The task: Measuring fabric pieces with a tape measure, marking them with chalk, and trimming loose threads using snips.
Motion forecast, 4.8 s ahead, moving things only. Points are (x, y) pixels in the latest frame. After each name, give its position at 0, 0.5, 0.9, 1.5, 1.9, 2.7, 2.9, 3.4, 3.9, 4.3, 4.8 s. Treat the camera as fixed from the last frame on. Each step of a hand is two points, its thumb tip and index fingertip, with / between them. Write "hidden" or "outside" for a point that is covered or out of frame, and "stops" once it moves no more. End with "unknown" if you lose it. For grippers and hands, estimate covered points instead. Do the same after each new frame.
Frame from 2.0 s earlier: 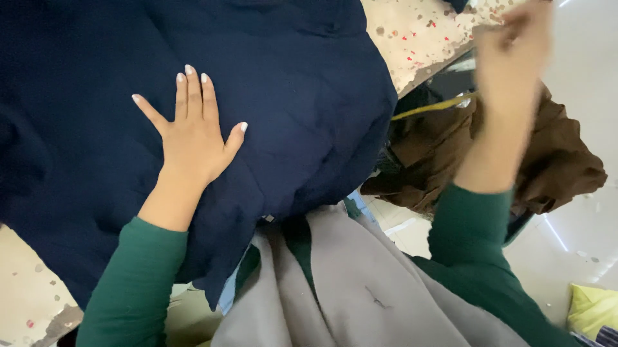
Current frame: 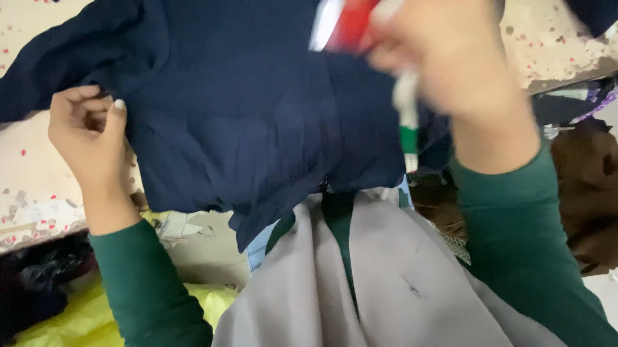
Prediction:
navy long-sleeved shirt: (290, 77) (314, 49) (314, 49) (314, 49) (314, 49) (314, 49) (314, 49) (314, 49) (314, 49) (310, 31) (308, 31)
multicoloured tape measure: (406, 106) (272, 149) (269, 145) (349, 61) (354, 60) (345, 65) (345, 63) (351, 60) (366, 56) (379, 54) (384, 53)
left hand: (115, 103)/(97, 92) (124, 105)/(109, 100) (128, 104)/(116, 104) (127, 106)/(116, 101) (135, 104)/(124, 99) (124, 107)/(117, 106) (129, 104)/(117, 101) (356, 104)/(351, 54) (359, 100)/(357, 54) stops
right hand: (374, 53)/(367, 36) (145, 112)/(135, 114) (149, 101)/(150, 85) (537, 20)/(529, 28) (511, 29)/(513, 29) (498, 38)/(507, 28) (499, 35)/(516, 24) (494, 34)/(512, 32) (507, 37)/(522, 36) (501, 30)/(523, 20) (504, 28)/(512, 16)

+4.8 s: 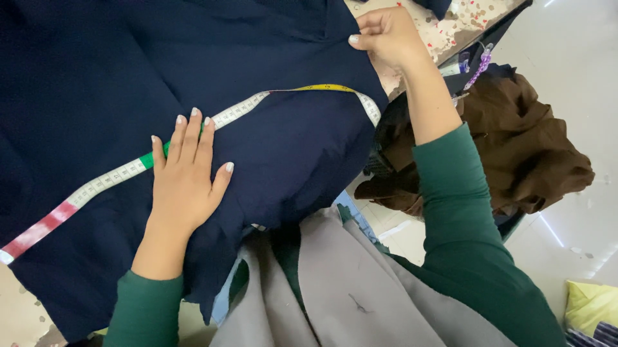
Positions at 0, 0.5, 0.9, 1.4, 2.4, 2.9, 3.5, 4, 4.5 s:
left hand: (229, 164)/(211, 123) (229, 164)/(211, 123) (231, 166)/(213, 124) (232, 163)/(214, 121) (236, 168)/(208, 123) (229, 167)/(165, 124) outside outside outside
right hand: (350, 41)/(353, 29) (356, 89)/(363, 71) (384, 37)/(382, 40) (372, 39)/(374, 35) (375, 43)/(368, 36) unknown

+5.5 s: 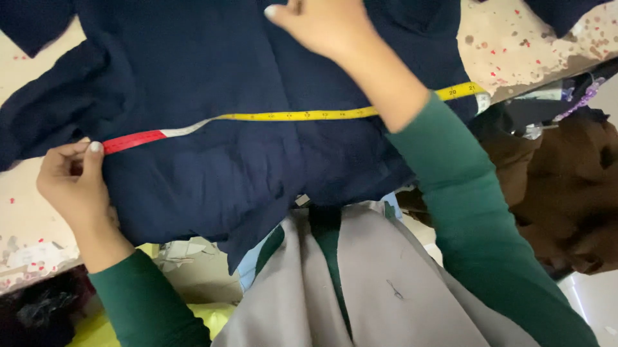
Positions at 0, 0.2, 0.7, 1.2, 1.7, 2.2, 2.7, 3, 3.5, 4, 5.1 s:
navy long-sleeved shirt: (280, 77) (277, 74) (276, 73) (276, 73) (271, 75) (262, 82) (270, 74) (275, 80) (270, 79) (276, 77) (275, 77)
multicoloured tape measure: (304, 116) (298, 106) (293, 123) (242, 107) (327, 135) (325, 136) (331, 133) (334, 134) (357, 120) (263, 23) (287, 175)
left hand: (95, 147)/(89, 146) (90, 146)/(86, 149) (68, 160)/(74, 166) (53, 200)/(68, 188) (59, 169)/(74, 176) (104, 221)/(96, 225) (90, 162)/(80, 160) (95, 148)/(80, 153) (86, 145)/(72, 145) (91, 148)/(78, 151) (98, 152)/(88, 151)
right hand: (276, 12)/(300, 22) (248, 27)/(270, 31) (250, 38)/(261, 16) (239, 122)/(234, 112) (246, 132)/(239, 101) (244, 132)/(236, 101) (251, 133)/(241, 99) (251, 135)/(242, 98) (247, 20)/(272, 25) (261, 27)/(275, 36) (124, 155)/(121, 129)

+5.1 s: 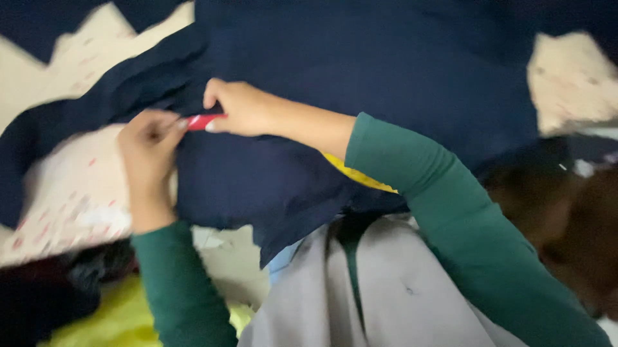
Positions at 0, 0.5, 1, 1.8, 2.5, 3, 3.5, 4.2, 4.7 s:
navy long-sleeved shirt: (352, 87) (352, 87) (352, 87) (352, 87) (352, 87) (352, 87) (352, 87) (317, 125) (183, 93)
multicoloured tape measure: (348, 171) (381, 119) (400, 94) (398, 98) (391, 96) (392, 94) (450, 171) (424, 183) (436, 130)
left hand: (185, 122)/(178, 120) (184, 123)/(178, 117) (181, 120)/(176, 118) (184, 121)/(177, 114) (183, 122)/(177, 119) (182, 120)/(176, 112) (381, 219)/(383, 211) (250, 169)/(242, 106) unknown
right hand: (211, 128)/(212, 105) (430, 115)/(414, 109) (495, 55)/(511, 29) (563, 84)/(561, 82) (552, 74)/(555, 72) (541, 81)/(556, 78) (373, 188)/(350, 190) (319, 182)/(298, 168) (407, 10)/(399, 21)

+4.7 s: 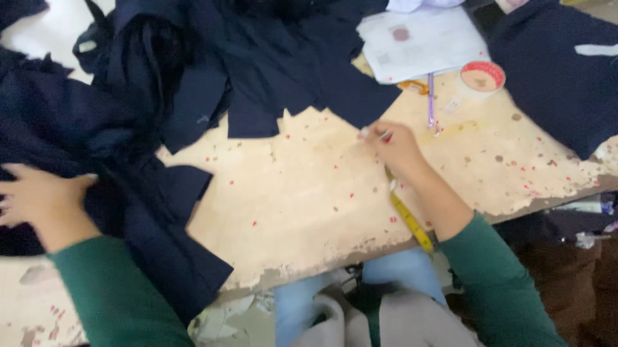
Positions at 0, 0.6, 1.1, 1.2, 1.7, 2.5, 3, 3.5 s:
navy long-sleeved shirt: (206, 199) (93, 180) (97, 182) (97, 182) (97, 182) (97, 182) hidden hidden
multicoloured tape measure: (406, 214) (414, 215) (371, 203) (347, 199) (323, 166) (345, 219) (271, 203) (440, 189)
navy shirt with white neck label: (280, 43) (280, 43) (280, 43) (280, 43) (278, 6) (309, 52) (320, 88) (320, 88)
right hand: (365, 130)/(362, 137) (358, 157)/(358, 157) (308, 119)/(298, 122) (284, 101)/(267, 93) (288, 15)/outside (301, 143)/(298, 125) (385, 242)/(358, 224) (298, 21)/outside

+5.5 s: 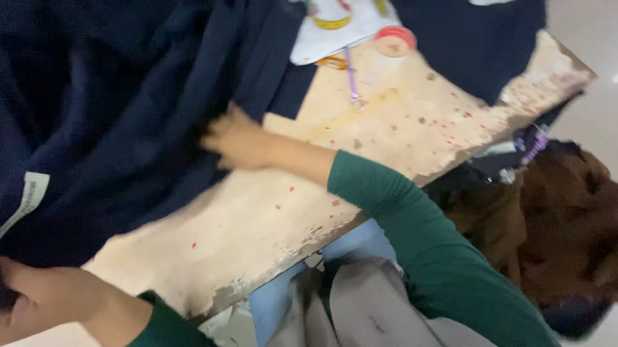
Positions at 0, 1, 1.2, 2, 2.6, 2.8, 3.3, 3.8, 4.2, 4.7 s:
navy shirt with white neck label: (126, 145) (208, 113) (153, 150) stops
folded navy garment with white tag: (473, 39) (462, 33) (443, 28) (289, 115) (294, 122) (283, 129) (316, 111) (297, 122) (294, 121) (279, 129)
left hand: (11, 249)/outside (174, 183)/(150, 167) (181, 170)/(148, 152) (228, 172)/(211, 129) (213, 170)/(214, 140) (229, 168)/(233, 153) (277, 115)/(280, 75) (279, 183)/(291, 169) (300, 188)/(282, 185) (206, 151)/(207, 137)
right hand: (219, 157)/(195, 137) (499, 18)/(521, 18) (442, 0)/outside (269, 146)/(254, 107) (329, 100)/(331, 65) (339, 99)/(321, 72) (390, 53)/(414, 39) (373, 61)/(394, 45) (372, 63)/(401, 40) (367, 62)/(396, 44)

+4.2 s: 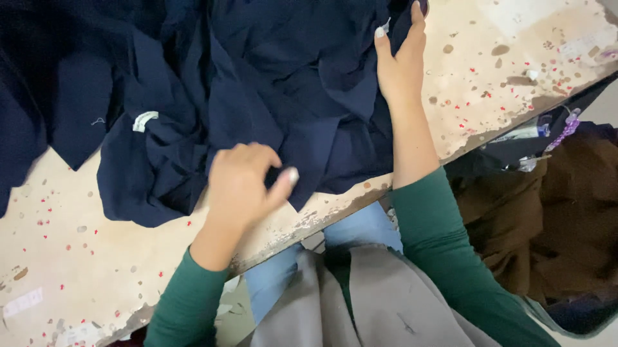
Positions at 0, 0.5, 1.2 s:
folded navy garment with white tag: (299, 96) (277, 107) (280, 109)
left hand: (292, 172)/(275, 167) (195, 129)/(197, 113) (139, 166)/(172, 120)
right hand: (382, 33)/(417, 5) (376, 32)/(411, 10) (297, 103)/(297, 93)

